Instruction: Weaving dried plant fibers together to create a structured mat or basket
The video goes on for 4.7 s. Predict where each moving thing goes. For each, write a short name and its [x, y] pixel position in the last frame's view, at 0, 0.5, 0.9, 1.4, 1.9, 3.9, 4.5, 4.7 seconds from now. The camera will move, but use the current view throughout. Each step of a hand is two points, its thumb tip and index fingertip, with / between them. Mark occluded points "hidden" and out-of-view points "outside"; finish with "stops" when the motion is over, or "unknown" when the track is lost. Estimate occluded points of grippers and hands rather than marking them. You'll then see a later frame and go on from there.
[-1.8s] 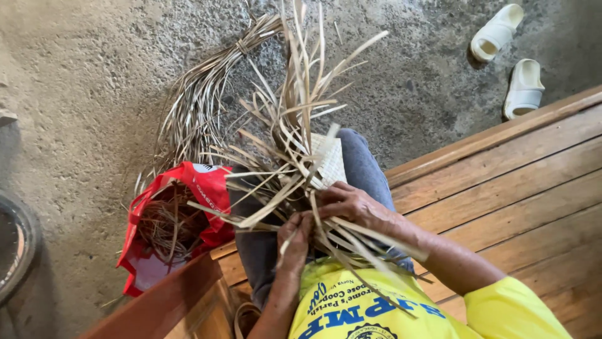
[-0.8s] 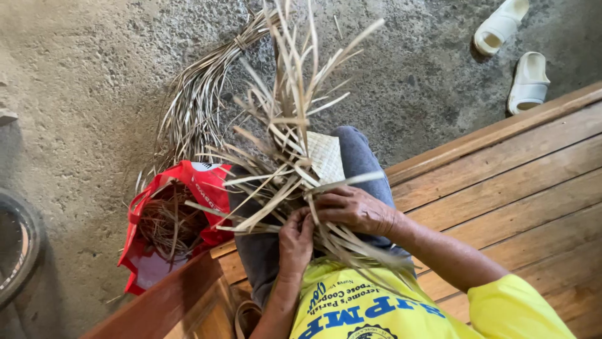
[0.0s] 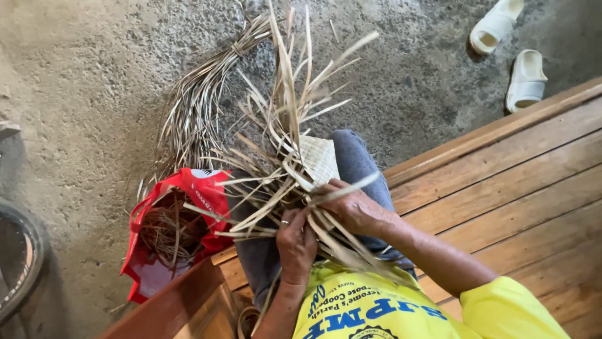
left hand: [305, 213]/[311, 207] [309, 206]/[312, 203] [312, 208]/[317, 208] [308, 208]/[310, 204] [309, 203]/[315, 194] [311, 216]/[308, 208] [307, 196]/[312, 216] [307, 209]/[306, 211]
right hand: [317, 215]/[312, 207] [328, 220]/[319, 216] [327, 213]/[316, 203] [322, 201]/[318, 194] [322, 201]/[314, 194] [315, 298]/[310, 299] [320, 205]/[310, 201] [321, 206]/[309, 200]

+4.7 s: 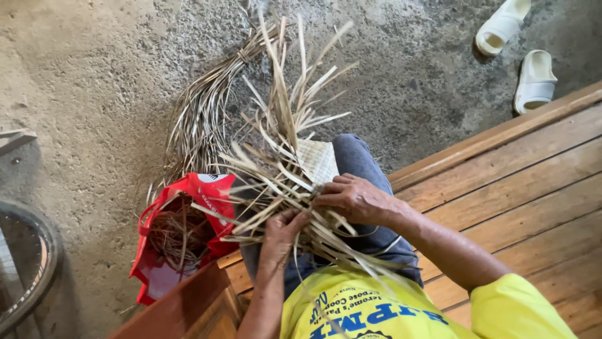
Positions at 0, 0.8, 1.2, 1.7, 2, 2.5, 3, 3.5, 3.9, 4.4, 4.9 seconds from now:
left hand: [311, 211]/[310, 212] [314, 215]/[315, 209] [309, 206]/[312, 201] [312, 208]/[317, 204] [309, 211]/[315, 206] [315, 208]/[316, 204] [311, 202]/[314, 199] [305, 202]/[313, 197] [310, 203]/[310, 200] [308, 206]/[309, 199] [314, 197]/[316, 197]
right hand: [323, 208]/[312, 202] [322, 225]/[315, 218] [333, 226]/[323, 214] [333, 223]/[317, 215] [324, 220]/[308, 209] [316, 212]/[313, 203] [330, 217]/[318, 213] [314, 206]/[307, 201] [308, 195]/[310, 193] [303, 203]/[299, 199] [334, 231]/[327, 231]

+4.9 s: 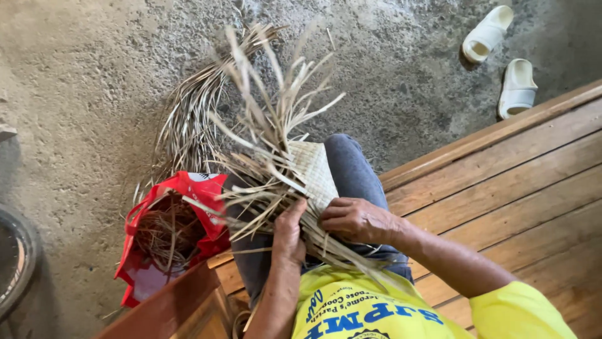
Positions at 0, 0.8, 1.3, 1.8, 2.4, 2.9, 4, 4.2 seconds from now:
left hand: [307, 198]/[309, 198] [311, 198]/[304, 198] [302, 209]/[305, 208] [301, 212]/[301, 213] [300, 214]/[303, 208] [300, 208]/[305, 203] [300, 209]/[299, 205] [297, 203]/[302, 202]
right hand: [327, 231]/[321, 231] [315, 228]/[311, 231] [311, 202]/[299, 198] [311, 209]/[300, 200] [309, 218]/[298, 214] [323, 220]/[304, 214] [301, 207]/[298, 209] [314, 217]/[303, 215]

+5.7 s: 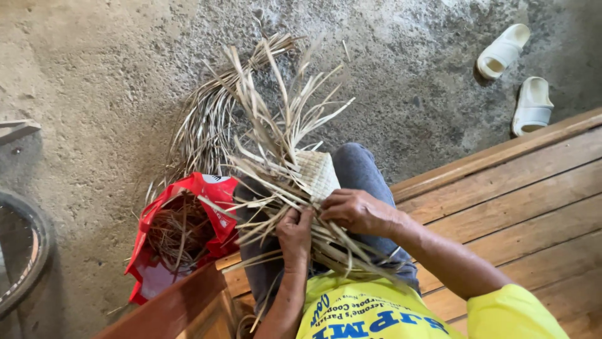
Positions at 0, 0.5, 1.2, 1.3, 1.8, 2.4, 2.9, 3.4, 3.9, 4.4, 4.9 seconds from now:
left hand: [307, 208]/[308, 207] [316, 209]/[313, 201] [319, 207]/[311, 201] [318, 205]/[314, 206] [315, 210]/[317, 213] [304, 223]/[308, 216] [304, 218]/[306, 213] [308, 220]/[312, 215] [307, 218]/[308, 215] [304, 215]/[308, 212] [304, 209]/[306, 207]
right hand: [324, 218]/[320, 220] [329, 209]/[317, 202] [350, 154]/[342, 157] [364, 144]/[352, 157] [324, 211]/[307, 205] [306, 214]/[294, 213] [312, 209]/[298, 219] [317, 230]/[304, 229] [303, 217]/[296, 218] [303, 212]/[301, 210] [318, 227]/[312, 227]

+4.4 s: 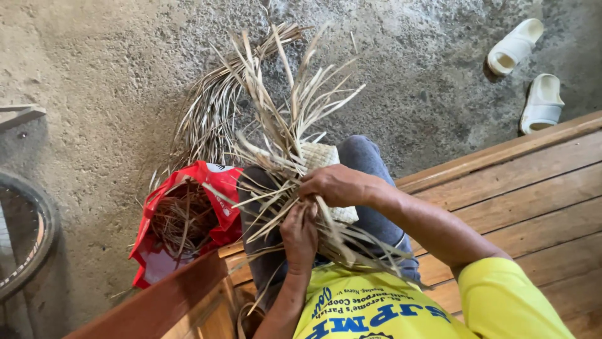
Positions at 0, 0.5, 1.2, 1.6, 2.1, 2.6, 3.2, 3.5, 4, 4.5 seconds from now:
partly woven basket with loose fiber strips: [308, 178] [307, 178] [305, 178] [305, 177] [296, 174] [316, 158] [328, 161] [319, 148] outside [329, 189]
left hand: [308, 206]/[312, 203] [308, 200]/[310, 199] [311, 202]/[313, 196] [315, 194]/[313, 200] [308, 197]/[302, 191] [323, 157]/[323, 161] [326, 192]/[330, 190] [320, 165]/[323, 165] [332, 100]/[342, 96] [321, 237]/[326, 233]
right hand: [307, 202]/[306, 201] [322, 217]/[316, 217] [308, 206]/[300, 203] [310, 193]/[312, 188] [304, 192]/[301, 190] [332, 190]/[328, 189] [337, 224]/[331, 221] [344, 191]/[345, 179] [326, 97]/[315, 86] [340, 239]/[352, 201]

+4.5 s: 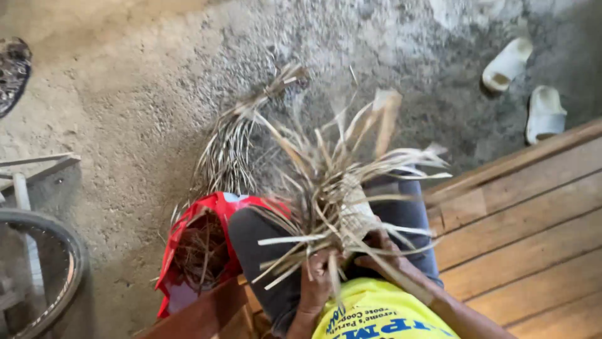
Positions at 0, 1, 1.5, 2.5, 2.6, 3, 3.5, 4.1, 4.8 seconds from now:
partly woven basket with loose fiber strips: [340, 209] [330, 204] [324, 207] [325, 203] [326, 204] [323, 204] [328, 207] [326, 209] [322, 204]
left hand: [336, 257]/[340, 253] [347, 264]/[347, 259] [333, 247]/[334, 255] [338, 243]/[338, 230] [338, 243]/[336, 232] [325, 251]/[325, 244] [328, 245]/[329, 242] [316, 244]/[321, 244] [327, 252]/[318, 246]
right hand: [355, 258]/[364, 220] [309, 231]/[312, 183] [287, 199]/[284, 167] [341, 244]/[330, 235] [343, 244]/[332, 234] [340, 248]/[326, 235] [336, 266]/[336, 264] outside [338, 237]/[324, 232]

